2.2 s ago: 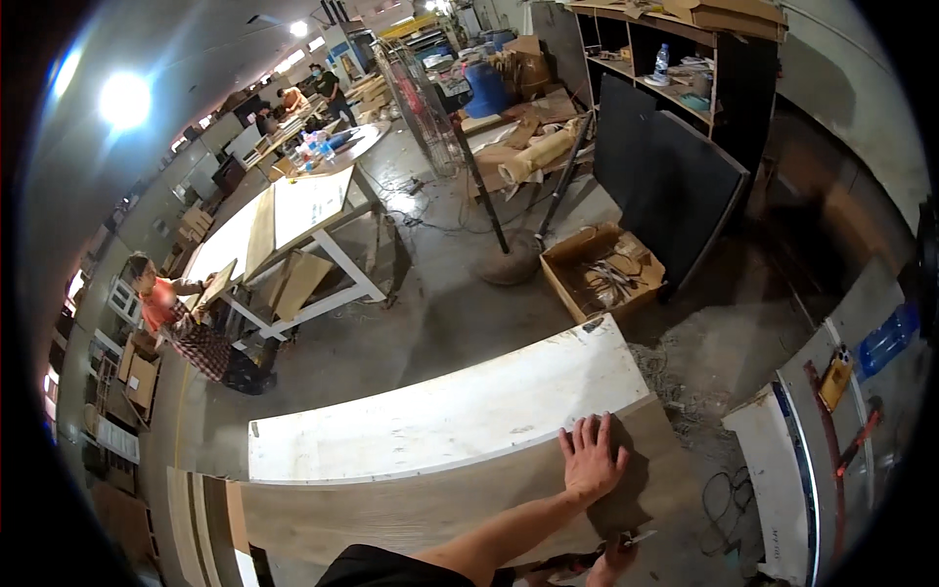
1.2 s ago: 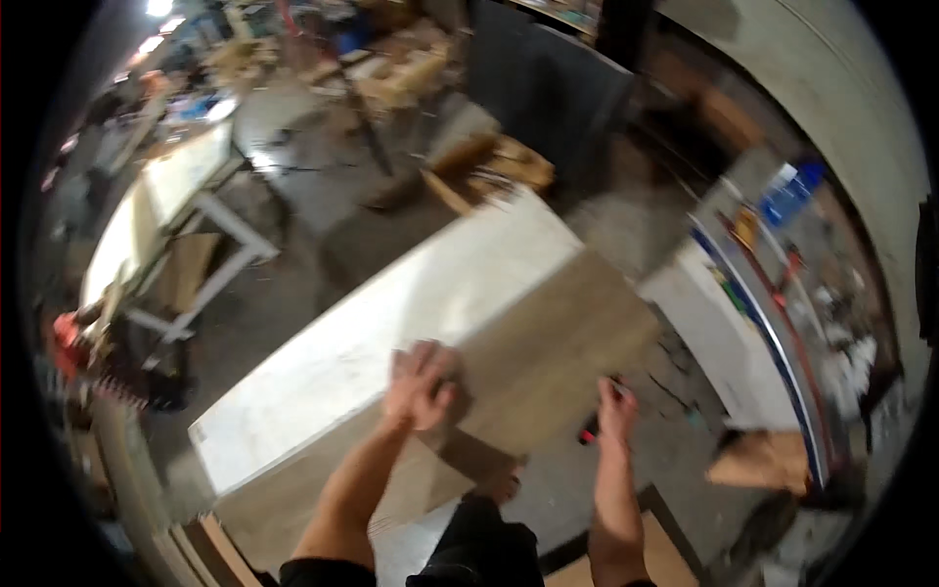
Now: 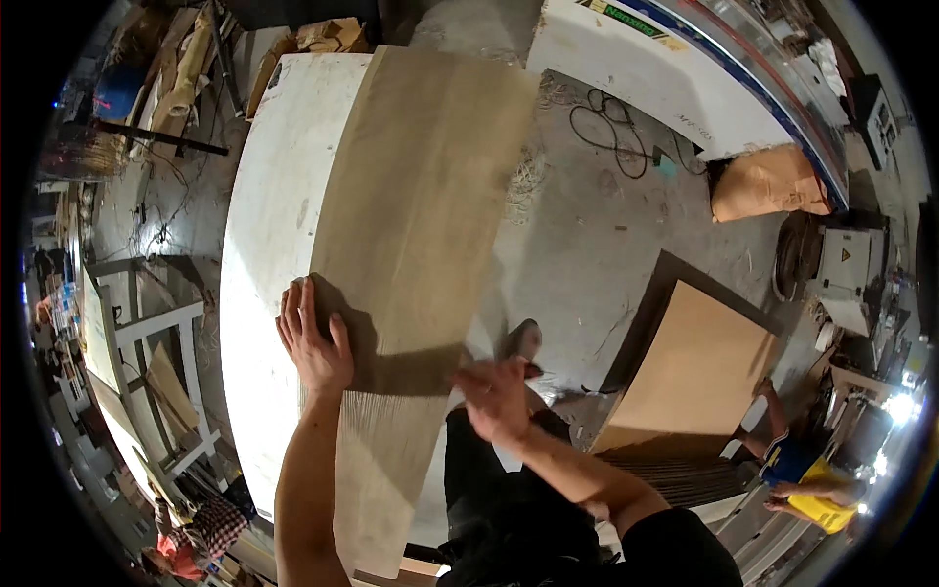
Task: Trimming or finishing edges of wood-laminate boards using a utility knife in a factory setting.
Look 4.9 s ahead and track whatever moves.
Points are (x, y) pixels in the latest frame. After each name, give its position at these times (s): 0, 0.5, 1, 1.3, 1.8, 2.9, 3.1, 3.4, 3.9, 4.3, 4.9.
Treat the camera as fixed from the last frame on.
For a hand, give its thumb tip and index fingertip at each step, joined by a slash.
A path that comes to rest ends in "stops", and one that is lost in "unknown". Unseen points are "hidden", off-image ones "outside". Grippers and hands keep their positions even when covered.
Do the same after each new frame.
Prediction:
red and black utility knife: (502, 373) (516, 313) (463, 480) (469, 450) (433, 554) (404, 560) (411, 572) (402, 585) (397, 565) (408, 569) (326, 555)
left hand: (330, 313)/(305, 278) (335, 300)/(310, 268) (342, 360)/(318, 332) (338, 514)/(322, 496) (344, 525)/(326, 510) (367, 531)/(377, 526) (372, 535)/(385, 527) (374, 547)/(382, 534) (360, 541)/(373, 540) (370, 539)/(386, 541) (368, 540)/(383, 543)
right hand: (465, 383)/(454, 371) (494, 323)/(481, 306) (444, 482)/(433, 476) (448, 444)/(439, 435) (414, 552)/(401, 550) (388, 556)/(387, 553) (399, 566)/(403, 564) (397, 578)/(405, 579) (390, 564)/(390, 558) (402, 565)/(403, 562) (319, 545)/(322, 545)

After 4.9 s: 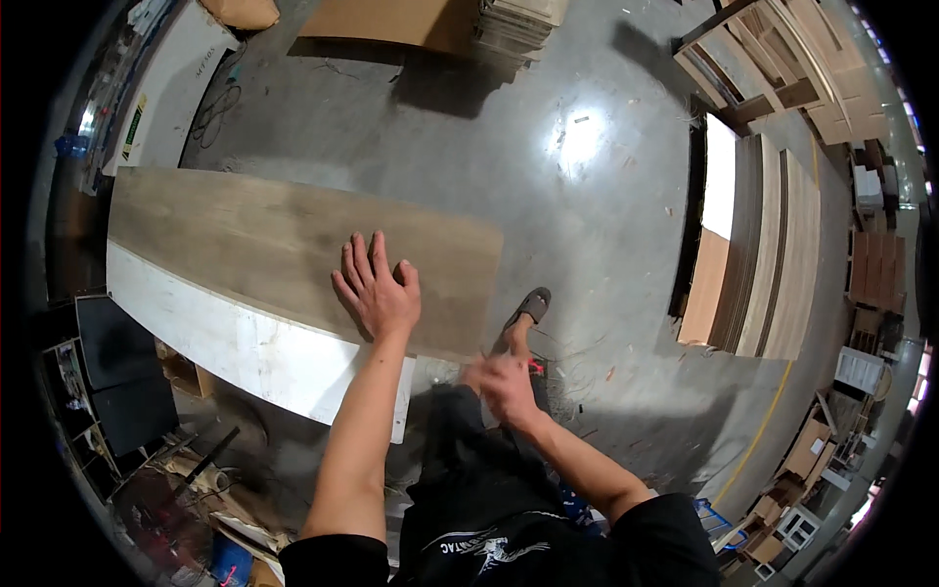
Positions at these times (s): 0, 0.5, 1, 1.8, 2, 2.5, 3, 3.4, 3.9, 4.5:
long wood-laminate board: (293, 247) (293, 247) (293, 247) (293, 247) (293, 247) (293, 247) (293, 247) (293, 247) (276, 250) (223, 269)
red and black utility knife: (514, 370) (525, 271) (498, 373) (627, 302) (626, 239) (550, 103) (392, 56) (266, 71) (188, 171) (128, 238)
left hand: (400, 265)/(376, 233) (398, 258)/(374, 227) (392, 265)/(370, 234) (402, 266)/(375, 237) (406, 268)/(378, 240) (405, 194)/(362, 196) (391, 211)/(351, 211) (294, 165)/(257, 187) (247, 175)/(207, 192) (173, 248)/(175, 268)
right hand: (489, 377)/(471, 367) (503, 277)/(491, 261) (482, 371)/(484, 351) (614, 265)/(610, 268) (612, 226)/(606, 231) (538, 96)/(535, 110) (386, 56)/(385, 63) (251, 84)/(265, 81) (195, 173)/(197, 174) (130, 232)/(130, 238)

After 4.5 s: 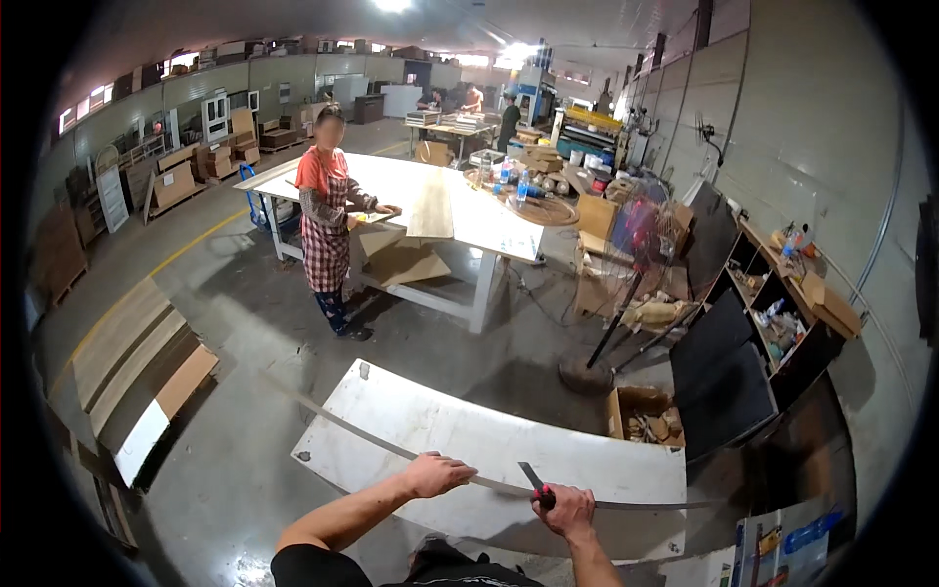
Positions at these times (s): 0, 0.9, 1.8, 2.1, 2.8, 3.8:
long wood-laminate board: (491, 484) (420, 385) (696, 456) (640, 547) (548, 541) (497, 526)
red and black utility knife: (543, 493) (639, 518) (715, 522) (701, 558) hidden (534, 583)
left hand: (464, 480)/(472, 470) (430, 363)/(394, 324) (587, 525)/(577, 505) (515, 555)/(513, 542) (446, 494)/(421, 488) (445, 397)/(446, 390)
right hand: (538, 498)/(543, 494) (612, 513)/(624, 512) (705, 518)/(701, 499) (706, 554)/(697, 523) (610, 574)/(594, 553) (546, 566)/(537, 564)

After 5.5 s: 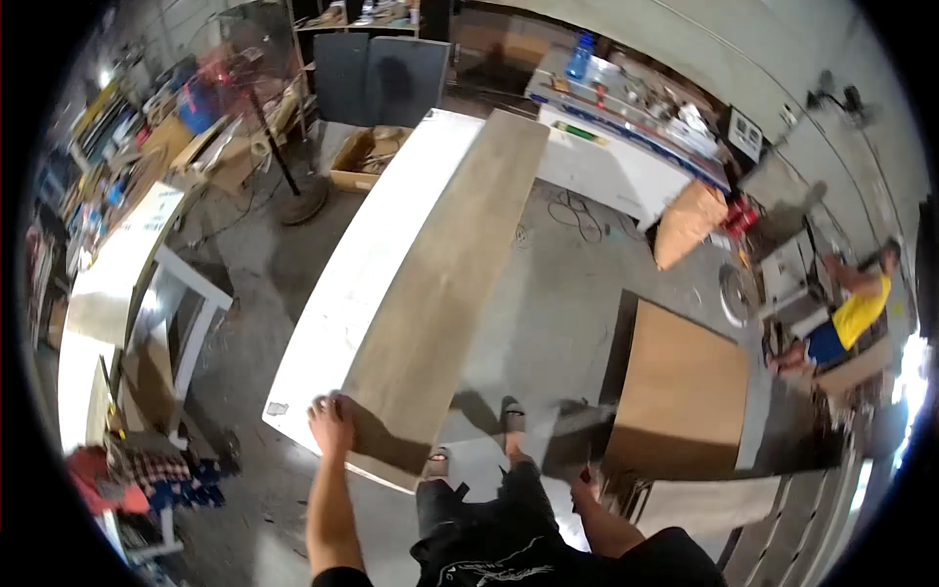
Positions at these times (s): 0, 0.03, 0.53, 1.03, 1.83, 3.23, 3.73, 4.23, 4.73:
long wood-laminate board: (440, 286) (448, 278) (461, 284) (463, 314) stops
red and black utility knife: (585, 475) (581, 473) (465, 477) (458, 516) (452, 510) (458, 510) (471, 461) (483, 415) (520, 314)
left hand: (347, 401)/(332, 387) (352, 400)/(336, 386) (379, 419)/(364, 393) (393, 407)/(380, 381) (395, 412)/(382, 386) (394, 413)/(381, 387) (394, 415)/(380, 387) (392, 423)/(379, 394) (393, 429)/(376, 401)
right hand: (582, 471)/(581, 477) (571, 470)/(572, 476) (446, 476)/(451, 474) (454, 513)/(453, 508) (446, 511)/(463, 503) (458, 510)/(460, 503) (468, 462)/(478, 458) (478, 415)/(490, 411) (516, 314)/(525, 317)

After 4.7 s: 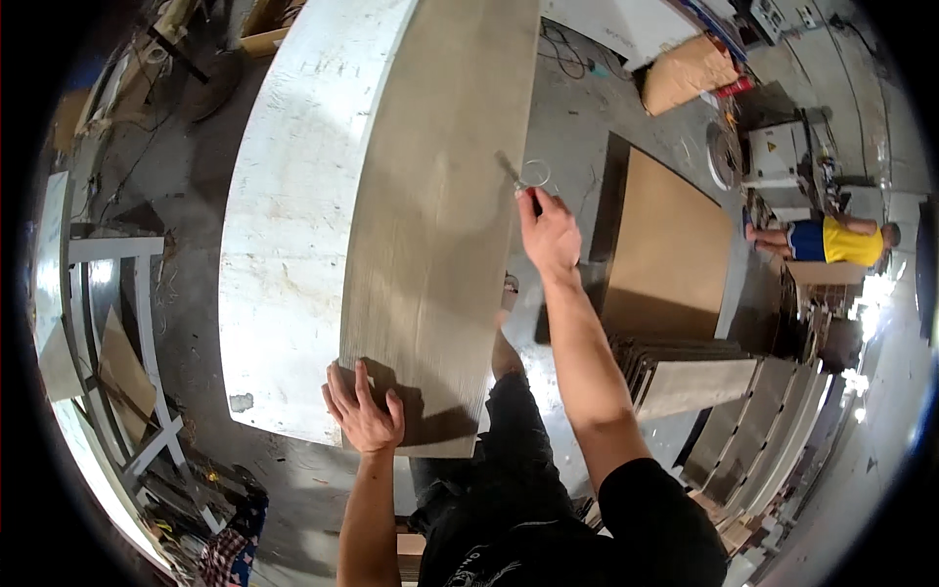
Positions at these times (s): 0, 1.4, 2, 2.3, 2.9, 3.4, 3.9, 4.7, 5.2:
red and black utility knife: (527, 192) outside outside outside outside outside outside outside outside
left hand: (387, 390)/(355, 361) (379, 361)/(336, 354) outside outside outside outside outside stops
right hand: (523, 193)/(532, 194) outside outside outside outside outside outside outside outside

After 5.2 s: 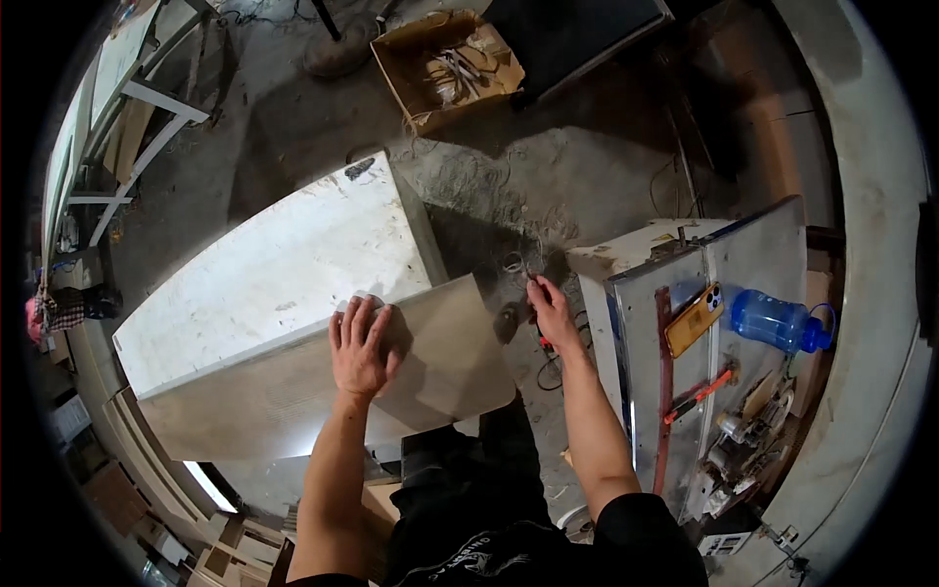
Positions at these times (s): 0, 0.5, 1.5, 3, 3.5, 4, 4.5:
red and black utility knife: (537, 305) (543, 308) (583, 380) (535, 274) (486, 273) (516, 322) (532, 309)
left hand: (394, 347)/(389, 305) (385, 325)/(375, 292) (544, 339)/(546, 296) (400, 279)/(384, 246) stops
right hand: (532, 287)/(532, 276) (530, 313)/(540, 271) (589, 347)/(559, 315) (474, 295)/(497, 289) (466, 284)/(467, 273) (504, 319)/(497, 298) (502, 329)/(486, 328)

